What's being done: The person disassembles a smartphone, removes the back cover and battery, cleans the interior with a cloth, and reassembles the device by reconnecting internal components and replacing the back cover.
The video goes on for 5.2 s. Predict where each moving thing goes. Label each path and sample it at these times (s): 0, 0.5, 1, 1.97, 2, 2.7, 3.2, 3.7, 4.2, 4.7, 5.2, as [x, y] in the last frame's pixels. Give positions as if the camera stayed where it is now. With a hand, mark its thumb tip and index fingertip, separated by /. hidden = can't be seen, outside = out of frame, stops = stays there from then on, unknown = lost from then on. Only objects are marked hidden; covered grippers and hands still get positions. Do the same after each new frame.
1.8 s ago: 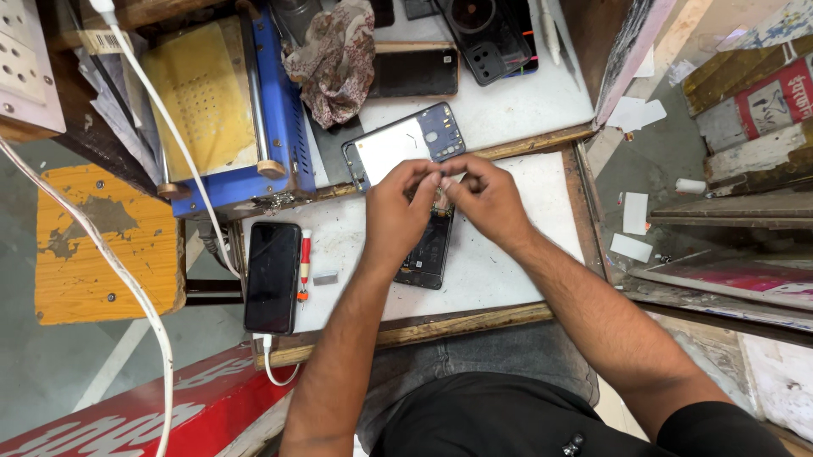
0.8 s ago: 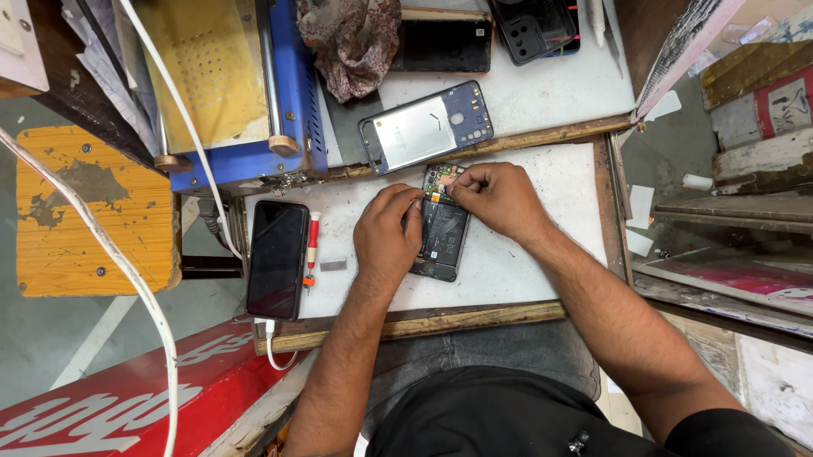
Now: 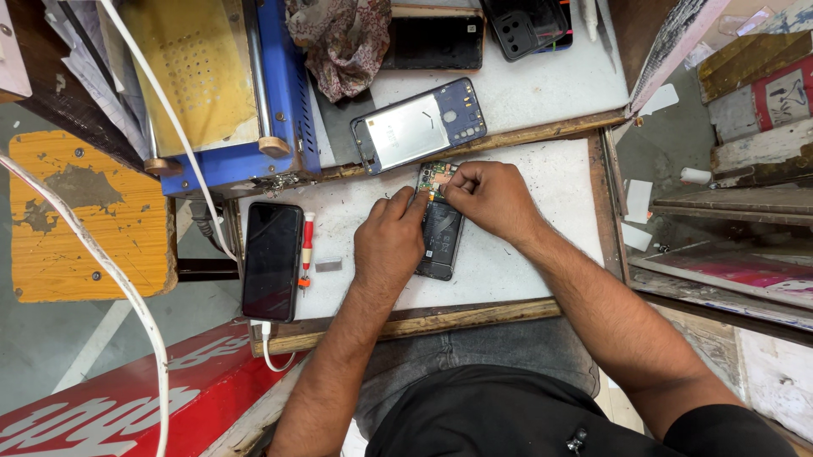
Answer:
right hand: [446, 192]/[453, 195] [447, 192]/[453, 196] [446, 193]/[454, 196] [470, 183]/[471, 168] [470, 183]/[471, 168] [463, 185]/[462, 164] [455, 190]/[447, 172] [457, 190]/[444, 173] [459, 192]/[444, 174] [451, 203]/[447, 191] [452, 204]/[449, 192]

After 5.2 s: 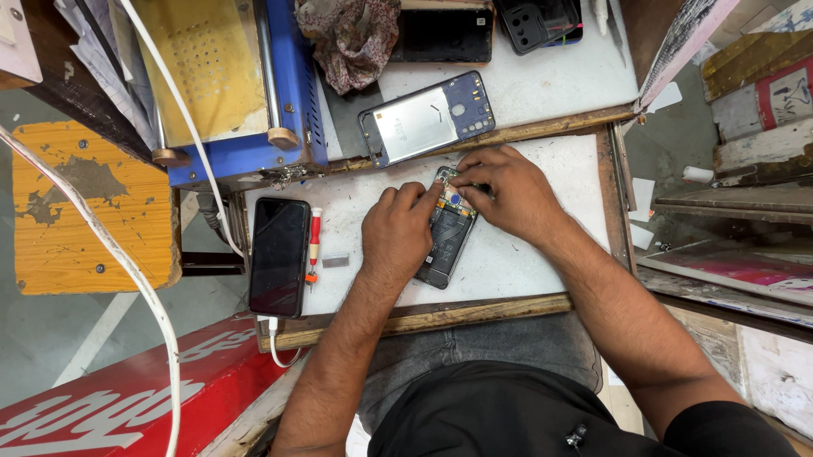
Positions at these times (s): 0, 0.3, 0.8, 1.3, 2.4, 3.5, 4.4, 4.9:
opened smartphone with exposed battery and circuit board: [448, 227] [448, 227] [450, 229] [450, 229] [452, 239] [446, 234] [447, 237] [440, 243]
left hand: [422, 213]/[438, 185] [422, 212]/[438, 180] [439, 223]/[452, 193] [445, 225]/[451, 195] [461, 216]/[454, 210] [450, 202]/[445, 198] [468, 217]/[446, 194] [440, 164]/[433, 141]
right hand: [460, 196]/[457, 183] [463, 192]/[462, 168] [474, 185]/[466, 167] [479, 192]/[479, 178] [471, 210]/[464, 206] [464, 197]/[451, 189] [509, 136]/[507, 112] [512, 137]/[525, 105]

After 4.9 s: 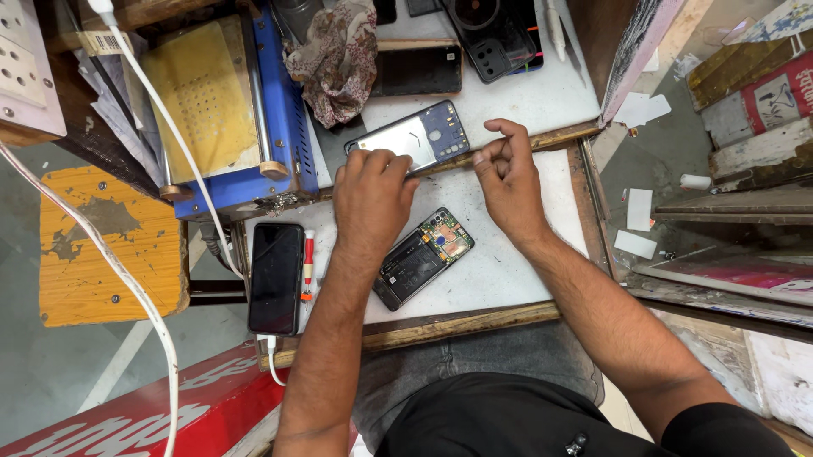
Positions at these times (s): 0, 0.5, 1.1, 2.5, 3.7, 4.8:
blue phone back cover with silver lining: [408, 145] [404, 143] [405, 146] [403, 149] [414, 150] [426, 151]
left hand: [415, 185]/[407, 164] [444, 172]/[428, 154] [434, 168]/[436, 159] [430, 173]/[431, 163] [426, 181]/[421, 177] [437, 182]/[433, 176]
right hand: [480, 157]/[489, 127] [457, 166]/[453, 148] [461, 168]/[455, 153] [461, 170]/[454, 157] [450, 171]/[449, 163] [450, 181]/[464, 168]

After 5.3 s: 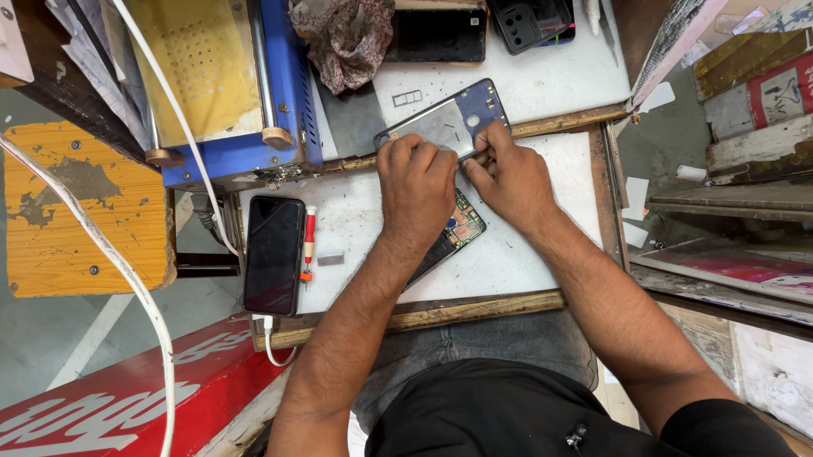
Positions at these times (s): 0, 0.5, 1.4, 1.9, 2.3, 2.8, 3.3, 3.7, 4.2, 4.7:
blue phone back cover with silver lining: [442, 128] [445, 121] [440, 123] [438, 124] [443, 126] [443, 126] [443, 126] [432, 151] stops
left hand: [456, 162]/[452, 159] [451, 159]/[453, 152] [457, 161]/[452, 149] [448, 155]/[442, 150] [442, 156]/[440, 153] [436, 155]/[434, 149] [431, 149]/[425, 145] [425, 147]/[415, 147] [448, 160]/[443, 151] [446, 159]/[442, 151]
right hand: [467, 165]/[481, 151] [498, 130]/[487, 116] [492, 135]/[483, 123] [495, 134]/[486, 121] [498, 134]/[491, 124] [498, 132]/[490, 124] [489, 137]/[494, 106] [478, 162]/[493, 98] [465, 162]/[459, 152] [465, 159]/[460, 156]

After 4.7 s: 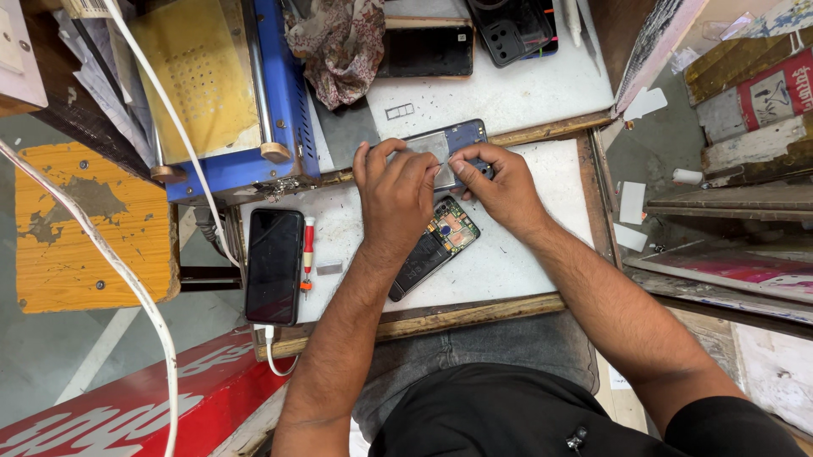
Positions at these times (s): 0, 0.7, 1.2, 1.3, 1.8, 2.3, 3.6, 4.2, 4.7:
blue phone back cover with silver lining: [422, 163] [423, 167] [426, 164] [425, 165] [422, 177] [420, 191] [431, 207] stops
left hand: [437, 168]/[433, 160] [442, 168]/[437, 160] [432, 165]/[428, 160] [439, 169]/[436, 163] [425, 165]/[420, 159] [421, 166]/[415, 163] [441, 178]/[436, 169] stops
right hand: [457, 167]/[451, 164] [454, 171]/[448, 163] [458, 168]/[453, 165] [456, 169]/[453, 165] [452, 171]/[444, 151] [446, 182]/[449, 133] [452, 177]/[455, 172] stops

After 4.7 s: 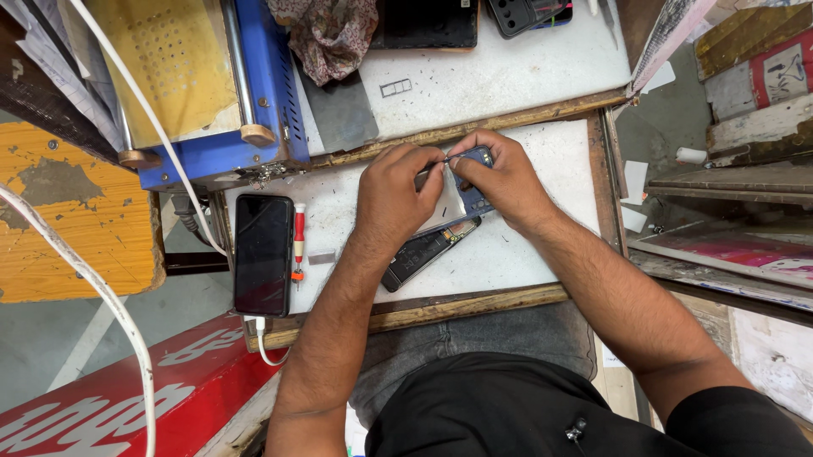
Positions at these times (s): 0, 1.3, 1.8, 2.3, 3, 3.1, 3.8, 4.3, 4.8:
blue phone back cover with silver lining: [431, 198] [432, 199] [433, 200] [433, 195] [430, 184] [430, 184] [426, 183] stops
left hand: [440, 168]/[437, 155] [444, 165]/[438, 159] [440, 171]/[438, 156] [435, 171]/[426, 161] [439, 158]/[432, 149] [433, 164]/[429, 151] [437, 157]/[433, 155] [429, 157]/[423, 145] [436, 165]/[429, 156]

